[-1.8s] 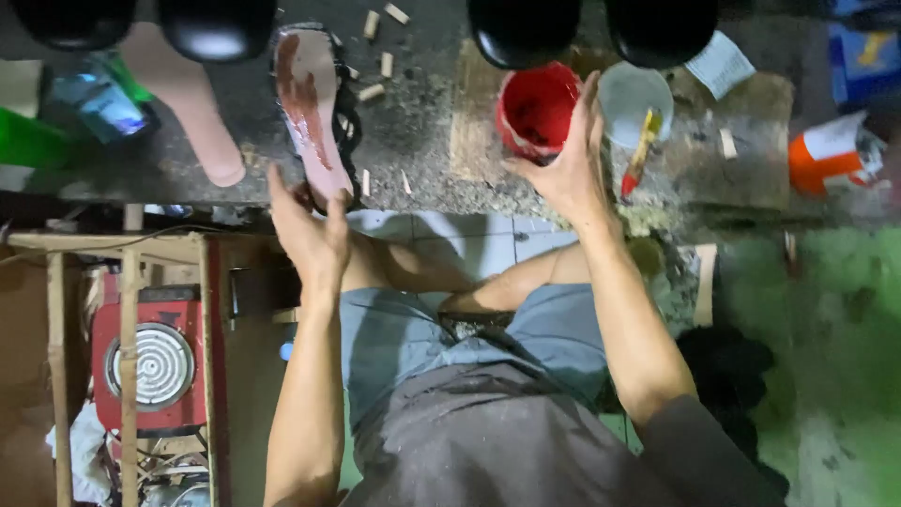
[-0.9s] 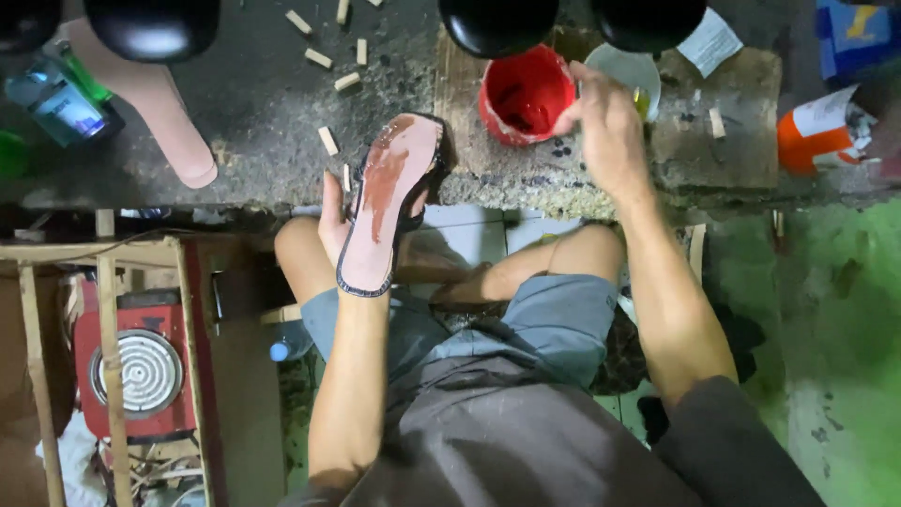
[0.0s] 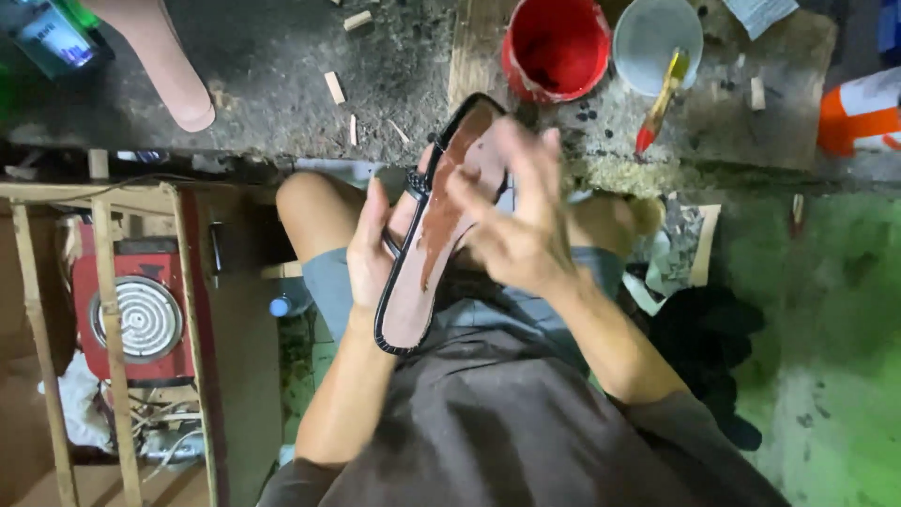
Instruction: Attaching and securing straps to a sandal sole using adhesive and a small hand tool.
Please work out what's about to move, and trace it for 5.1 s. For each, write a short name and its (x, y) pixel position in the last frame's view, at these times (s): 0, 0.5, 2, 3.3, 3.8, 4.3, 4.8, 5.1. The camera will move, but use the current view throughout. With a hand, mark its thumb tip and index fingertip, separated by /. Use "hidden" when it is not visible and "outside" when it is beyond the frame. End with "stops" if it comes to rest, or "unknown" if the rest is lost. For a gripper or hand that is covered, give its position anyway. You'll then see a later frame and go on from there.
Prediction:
black strappy sandal with pink sole: (438, 223) (403, 222) (444, 259) (417, 230) (439, 229) (414, 226) (425, 228) (432, 228)
left hand: (372, 185)/(436, 148) (336, 194)/(378, 159) (396, 224)/(460, 192) (351, 209)/(386, 205) (393, 199)/(416, 219) (341, 212)/(387, 178) (364, 204)/(413, 164) (374, 210)/(420, 173)
right hand: (465, 237)/(446, 187) (572, 48)/outside (459, 290)/(445, 233) (637, 53)/(610, 16) (458, 293)/(430, 234) (580, 57)/(562, 24) (539, 188)/(509, 144) (431, 300)/(414, 243)

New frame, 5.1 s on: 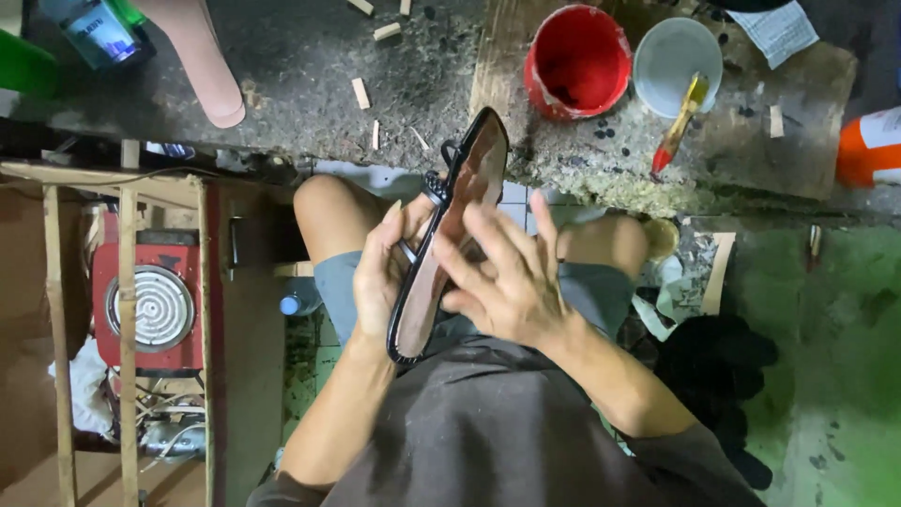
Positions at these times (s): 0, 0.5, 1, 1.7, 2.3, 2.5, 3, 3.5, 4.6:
black strappy sandal with pink sole: (446, 235) (453, 249) (465, 244) (458, 230) (424, 217) (421, 218) (455, 210) (432, 213) (453, 213)
left hand: (391, 214)/(438, 182) (397, 229)/(443, 204) (405, 234)/(451, 208) (418, 222)/(465, 199) (361, 209)/(399, 182) (362, 203)/(402, 177) (396, 212)/(433, 177) (373, 209)/(410, 179) (404, 223)/(438, 184)
right hand: (441, 306)/(428, 248) (485, 273)/(476, 222) (464, 290)/(461, 238) (457, 335)/(442, 280) (509, 219)/(510, 152) (590, 73)/(574, 38) (475, 260)/(445, 230) (552, 140)/(544, 90) (439, 295)/(434, 247)

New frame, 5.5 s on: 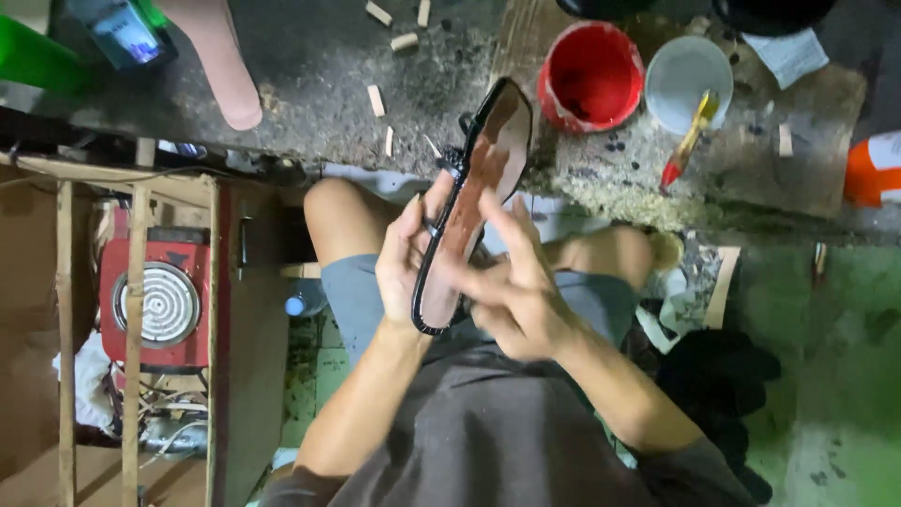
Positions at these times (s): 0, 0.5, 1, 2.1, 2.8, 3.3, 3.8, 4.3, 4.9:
black strappy sandal with pink sole: (469, 207) (473, 218) (474, 214) (479, 212) (474, 216) (477, 235) (490, 266) (470, 244) (459, 237)
left hand: (411, 209)/(445, 172) (419, 223)/(456, 182) (420, 223)/(460, 184) (386, 238)/(460, 182) (380, 241)/(452, 182) (379, 234)/(460, 184) (416, 226)/(489, 204) (388, 205)/(461, 197) (373, 224)/(432, 177)
right hand: (472, 310)/(438, 264) (466, 290)/(451, 246) (466, 325)/(440, 282) (492, 309)/(456, 262) (507, 331)/(466, 291) (496, 301)/(469, 261) (466, 361)/(444, 312) (600, 136)/(584, 91) (515, 350)/(456, 330)

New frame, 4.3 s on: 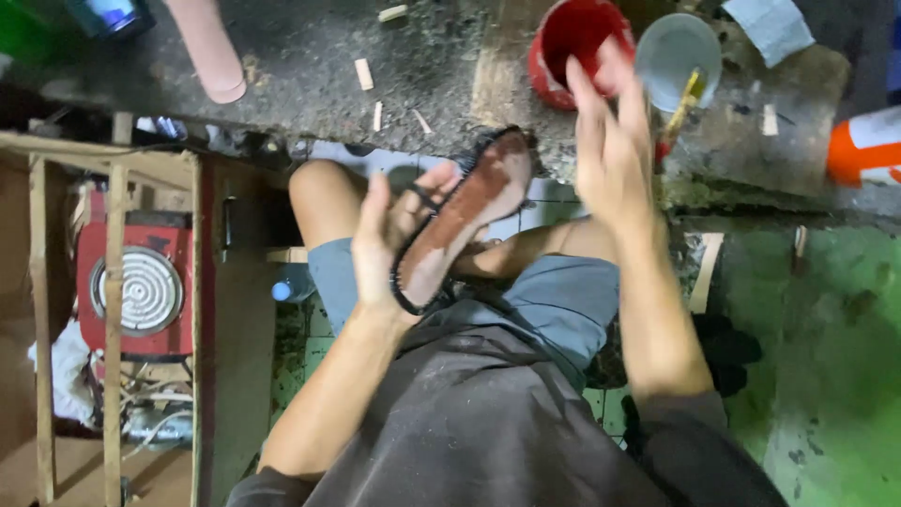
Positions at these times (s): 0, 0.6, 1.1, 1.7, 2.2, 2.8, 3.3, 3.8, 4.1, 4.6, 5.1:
black strappy sandal with pink sole: (462, 218) (451, 210) (476, 248) (475, 265) (480, 287) (481, 275) (446, 195) (365, 236) (403, 274) (439, 307) (439, 306)
left hand: (378, 177)/(452, 171) (363, 195)/(423, 150) (409, 192)/(469, 170) (444, 192)/(490, 214) (465, 208)/(502, 248) (458, 199)/(489, 237) (376, 183)/(408, 170) (315, 197)/(327, 217) (367, 229)/(407, 184) (405, 274)/(395, 300) (409, 272)/(392, 296)
right hand: (591, 109)/(575, 64) (508, 317)/(449, 301) (473, 320)/(444, 262) (465, 338)/(444, 300) (470, 300)/(441, 245) (458, 321)/(424, 279) (554, 229)/(556, 227) (573, 94)/(601, 40) (636, 69)/(589, 92) (513, 252)/(496, 197) (489, 263)/(479, 209)

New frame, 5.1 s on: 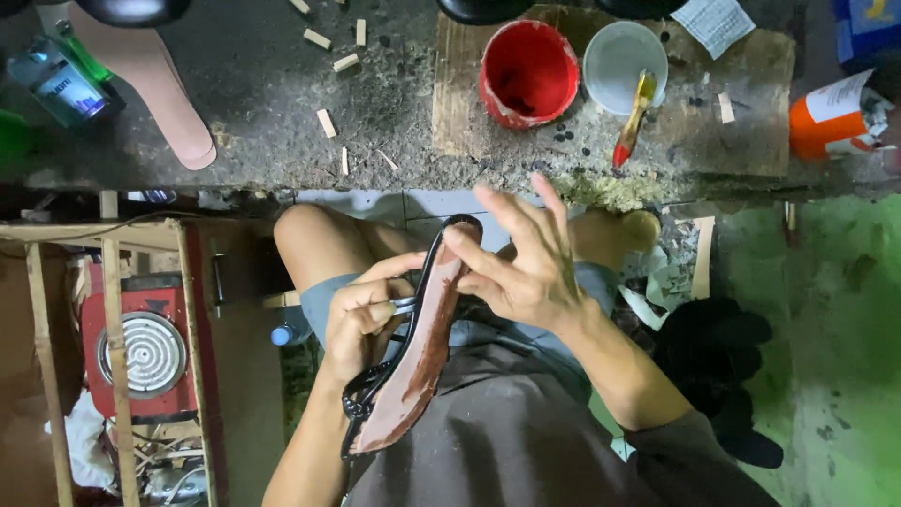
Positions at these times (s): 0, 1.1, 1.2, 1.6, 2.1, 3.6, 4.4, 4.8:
black strappy sandal with pink sole: (420, 338) (412, 308) (413, 309) (407, 308) (425, 315) (418, 313) (421, 297) (429, 303)
left hand: (385, 309)/(373, 334) (379, 265)/(389, 304) (384, 263)/(397, 284) (380, 264)/(366, 299) (409, 270)/(398, 303) (415, 260)/(410, 290) (389, 249)/(390, 278) (401, 253)/(399, 283)
right hand: (460, 292)/(442, 241) (537, 125)/(528, 85) (549, 85)/(533, 51) (565, 135)/(549, 106) (456, 298)/(436, 259) (448, 322)/(424, 276) (464, 256)/(437, 232) (476, 247)/(449, 199)

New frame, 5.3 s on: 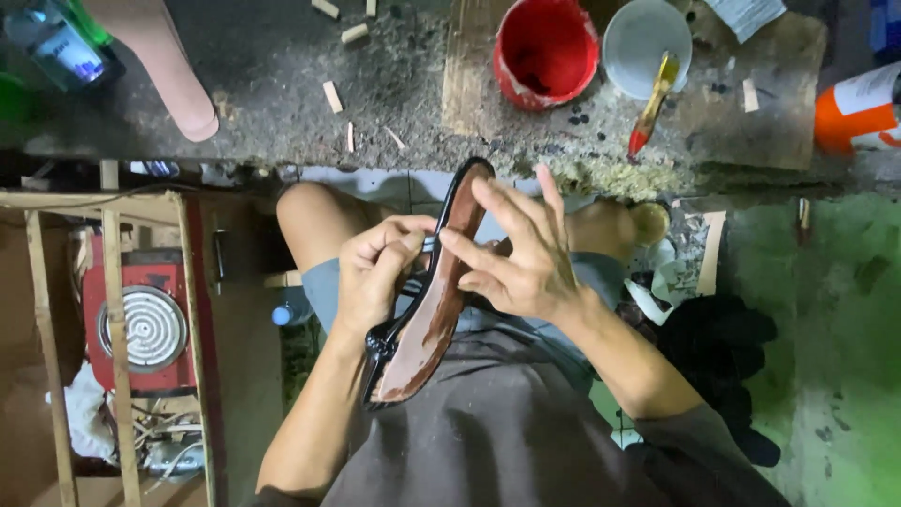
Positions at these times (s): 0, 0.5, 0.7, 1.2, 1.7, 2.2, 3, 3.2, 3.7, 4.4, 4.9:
black strappy sandal with pink sole: (436, 286) (433, 284) (437, 291) (431, 289) (421, 278) (427, 269) (413, 239) (430, 242) (430, 255) (433, 258) (439, 252)
left hand: (413, 236)/(404, 272) (415, 236)/(403, 268) (420, 237)/(410, 271) (413, 234)/(406, 266) (400, 254)/(405, 276) (364, 253)/(389, 272) (347, 273)/(394, 221) (373, 284)/(418, 247) (389, 294)/(398, 317) (396, 289)/(389, 325) (402, 290)/(401, 318)
right hand: (457, 291)/(437, 241) (465, 333)/(437, 292) (464, 303)/(441, 261) (472, 295)/(441, 247) (514, 213)/(507, 210) (508, 183)/(505, 191) (537, 202)/(515, 197) (457, 292)/(428, 244) (458, 265)/(441, 226) (462, 265)/(446, 232) (475, 255)/(452, 229)

